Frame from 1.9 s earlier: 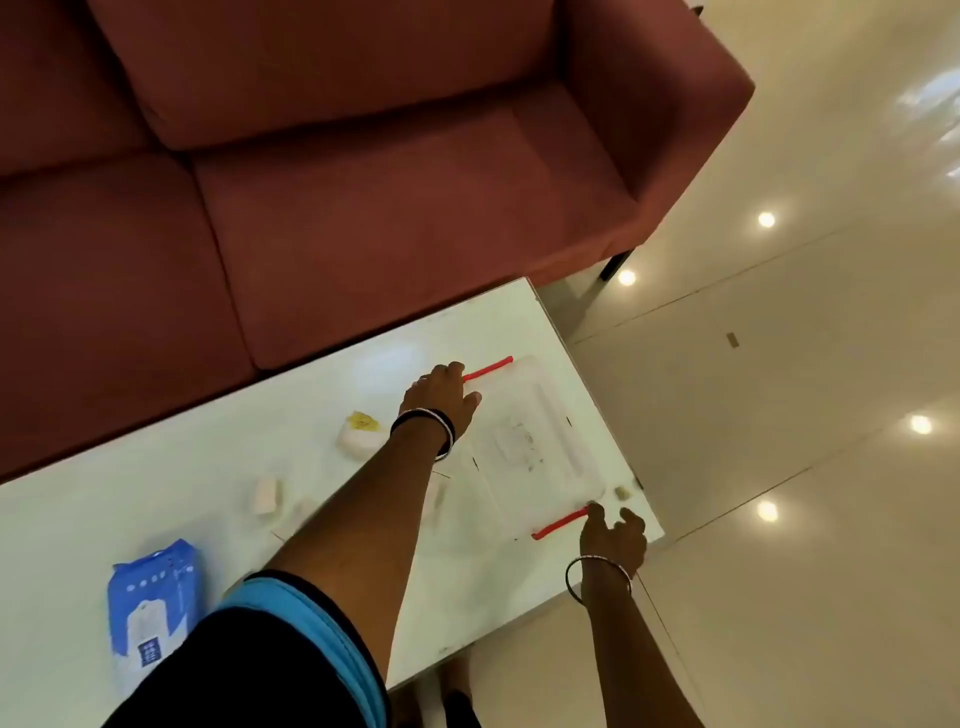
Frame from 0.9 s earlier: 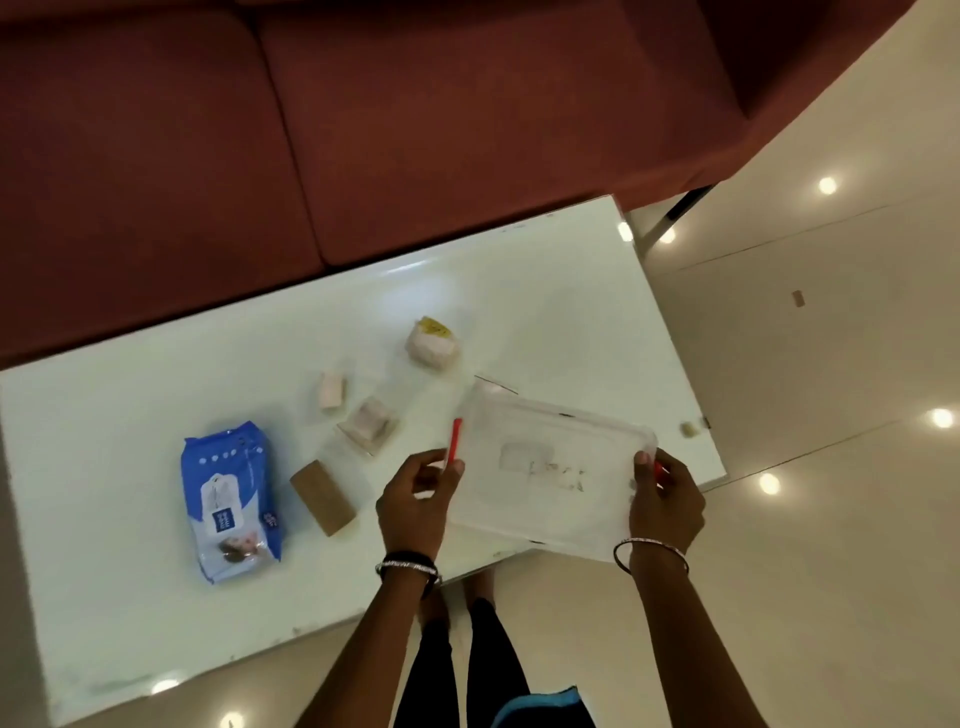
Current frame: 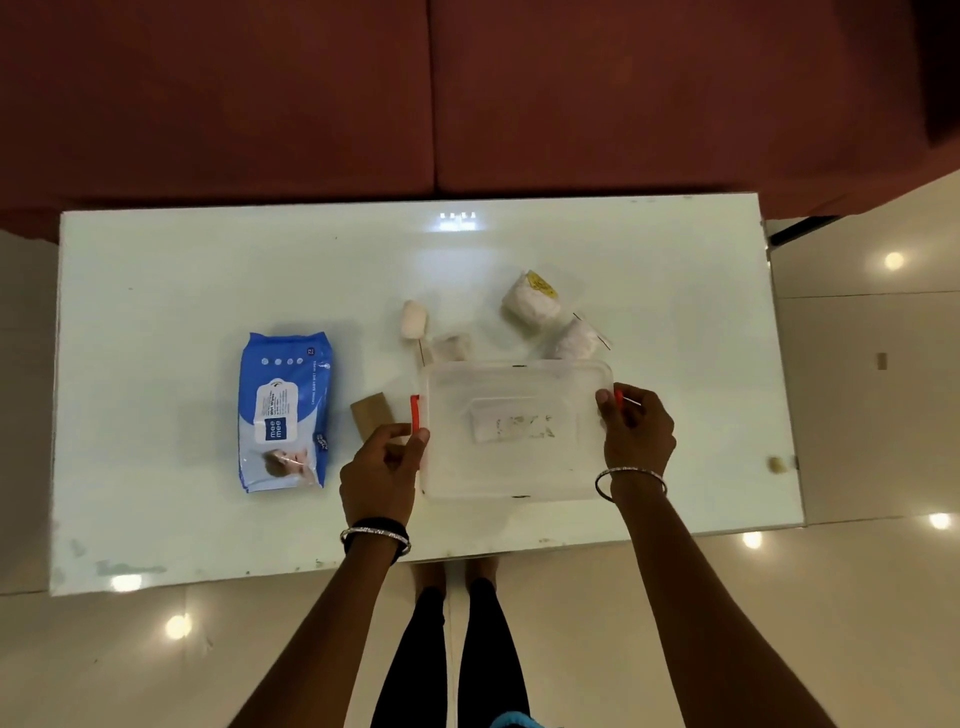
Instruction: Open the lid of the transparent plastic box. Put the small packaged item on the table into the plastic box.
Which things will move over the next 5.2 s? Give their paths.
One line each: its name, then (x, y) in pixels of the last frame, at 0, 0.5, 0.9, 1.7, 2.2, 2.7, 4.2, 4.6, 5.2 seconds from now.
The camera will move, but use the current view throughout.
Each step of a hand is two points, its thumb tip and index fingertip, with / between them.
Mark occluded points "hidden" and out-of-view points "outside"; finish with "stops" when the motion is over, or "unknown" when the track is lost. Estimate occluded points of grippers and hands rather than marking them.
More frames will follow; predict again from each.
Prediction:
clear plastic lid: (518, 429) (518, 418) (512, 417) (519, 419) (505, 422) (515, 422) hidden hidden (695, 426)
left hand: (419, 428)/(410, 430) (411, 408)/(412, 421) (396, 409)/(402, 425) (398, 410)/(402, 420) (402, 412)/(410, 424) (399, 416)/(410, 430) (403, 433)/(414, 427) stops
right hand: (602, 391)/(614, 391) (485, 428)/(542, 378) (561, 423)/(580, 398) (623, 397)/(613, 430) (404, 438)/(410, 378) (423, 425)/(420, 382) unknown

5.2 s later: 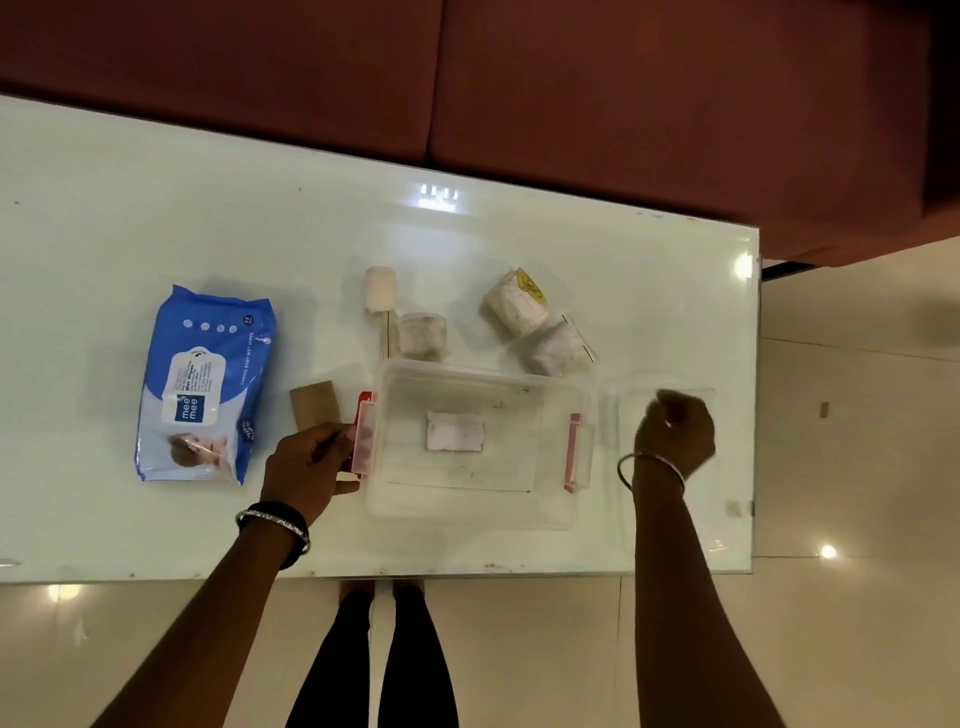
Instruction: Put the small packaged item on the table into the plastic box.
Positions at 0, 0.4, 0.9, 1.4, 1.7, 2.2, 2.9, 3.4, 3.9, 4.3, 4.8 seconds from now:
white roll in zip bag: (559, 348) (559, 344) (565, 358) (418, 429) (414, 438) stops
beige gauze in zip bag: (420, 335) (420, 335) (420, 335) (420, 335) (424, 335) (426, 335) (391, 327) (383, 311) (376, 361) (384, 436) (375, 431)
white roll with yellow label: (519, 303) (519, 303) (519, 303) (519, 303) (519, 303) (519, 303) (529, 303) (567, 334) (498, 454) (464, 442) (447, 432)
left hand: (347, 435)/(354, 426) (350, 435)/(358, 428) (349, 436)/(358, 426) (352, 328)/(359, 331) (422, 320)/(379, 350) (430, 334)/(405, 338) (383, 321)/(382, 327) (372, 303)/(376, 327) (356, 347)/(351, 357) (360, 412)/(372, 411) (351, 412)/(361, 409)
right hand: (658, 399)/(660, 388) (537, 341)/(582, 334) (545, 353)/(583, 354) (409, 415)/(442, 401) (467, 404)/(477, 416) (553, 273)/(568, 273) (503, 289)/(531, 278) (554, 319)/(570, 292) (477, 470)/(504, 435) (442, 466)/(469, 431) (428, 415)/(474, 398)

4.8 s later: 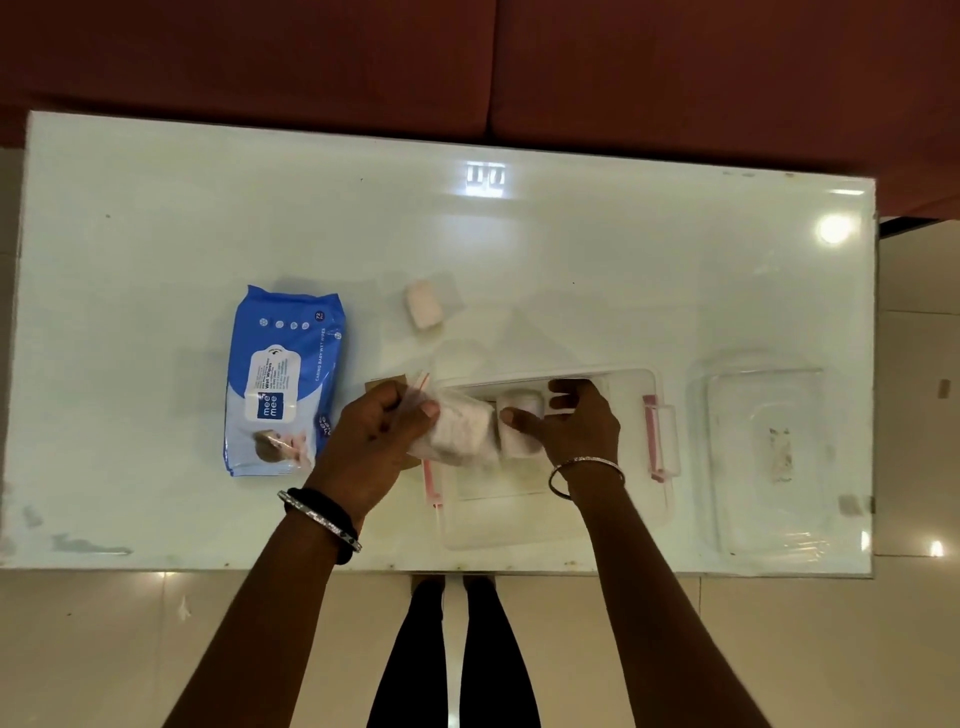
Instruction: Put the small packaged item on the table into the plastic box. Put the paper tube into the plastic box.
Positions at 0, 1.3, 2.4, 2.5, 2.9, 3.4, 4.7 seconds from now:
beige gauze in zip bag: (453, 425) (613, 439) (558, 410) stops
white roll with yellow label: (521, 423) (541, 431) (504, 427) stops
brown paper tube: (386, 395) (386, 395) (386, 395) (386, 395) (374, 415) (309, 463) (425, 452)
left hand: (429, 405)/(438, 402) (507, 467)/(522, 405) (354, 433)/(349, 421) (371, 436)/(359, 436) (415, 410)/(389, 420) (371, 459)/(339, 452) (457, 458)/(427, 432)
right hand: (503, 406)/(549, 387) (616, 439)/(630, 432) (560, 425)/(571, 407) (552, 437)/(554, 422) (511, 348)/(500, 335) (404, 321)/(425, 284) (595, 411)/(608, 396)

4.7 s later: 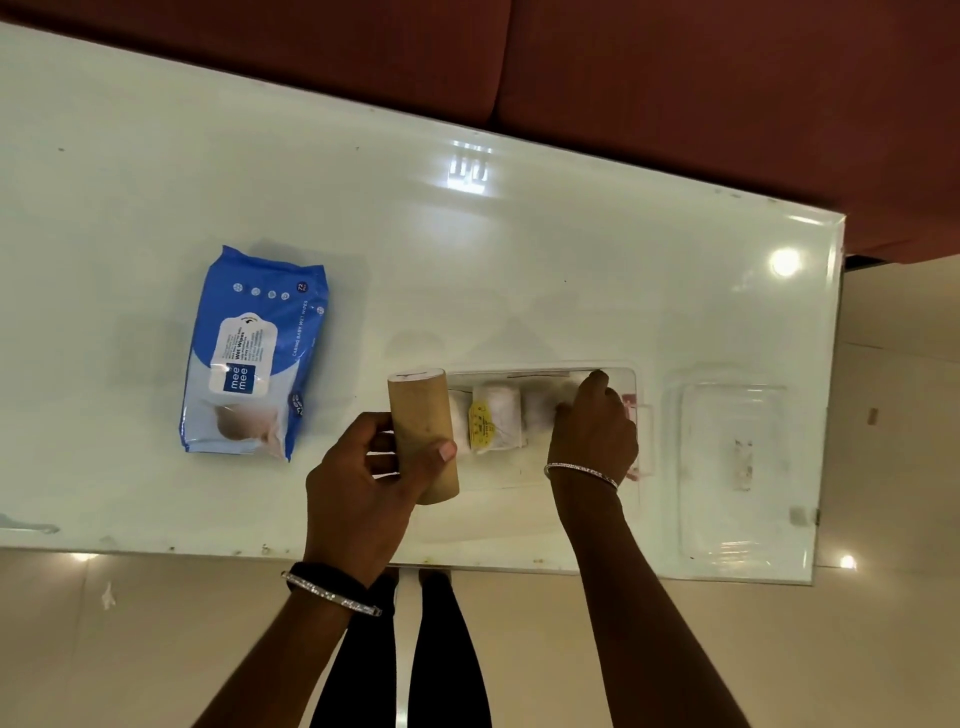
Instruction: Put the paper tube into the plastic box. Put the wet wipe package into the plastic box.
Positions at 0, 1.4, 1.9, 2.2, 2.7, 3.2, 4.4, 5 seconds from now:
brown paper tube: (423, 435) (472, 476) (435, 486) (435, 486) (435, 486) (435, 486) hidden hidden
blue wet wipe package: (254, 354) (254, 354) (254, 354) (254, 355) (258, 368) (272, 397) (524, 438) (519, 430)
left hand: (450, 446)/(416, 418) (425, 496)/(406, 481) (252, 427)/(267, 466) (227, 402)/(258, 401) (225, 412)/(239, 410) (205, 427)/(219, 403) (496, 478)/(458, 400) (521, 476)/(525, 409)
right hand: (579, 410)/(593, 397) (505, 457)/(524, 462) (455, 406)/(451, 405) (332, 319)/(327, 313) (278, 299)/(315, 298) (351, 340)/(371, 355) (600, 462)/(593, 445) (541, 469)/(561, 416)

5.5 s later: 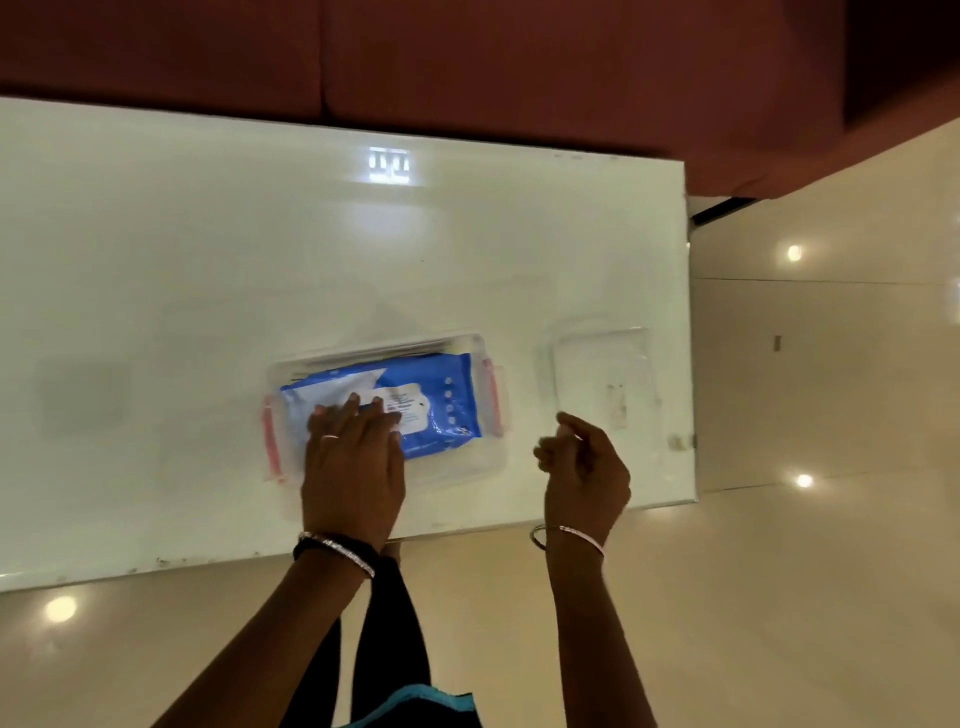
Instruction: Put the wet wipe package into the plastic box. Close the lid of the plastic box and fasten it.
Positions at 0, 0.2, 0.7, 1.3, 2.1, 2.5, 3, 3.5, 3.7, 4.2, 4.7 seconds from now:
clear plastic lid: (607, 405) (607, 405) (611, 407) (574, 415) (404, 405) (398, 418) (403, 417) (403, 418) (401, 419) stops
left hand: (392, 437)/(393, 408) (493, 400)/(505, 385) (590, 364)/(581, 313) (462, 292)/(489, 314) (284, 434)/(249, 380) (282, 442)/(257, 405) (279, 446)/(269, 421) (279, 434)/(262, 424) (273, 437)/(251, 418) (272, 437)/(238, 404) (265, 427)/(241, 391)
right hand: (568, 431)/(560, 418) (604, 507)/(610, 502) (600, 487)/(604, 500) (661, 463)/(659, 448) (491, 365)/(509, 345) (479, 371)/(491, 365) (475, 372)/(477, 368) (484, 380)/(475, 375) (482, 381)/(470, 378) (474, 378)/(488, 386) (483, 373)/(499, 366)

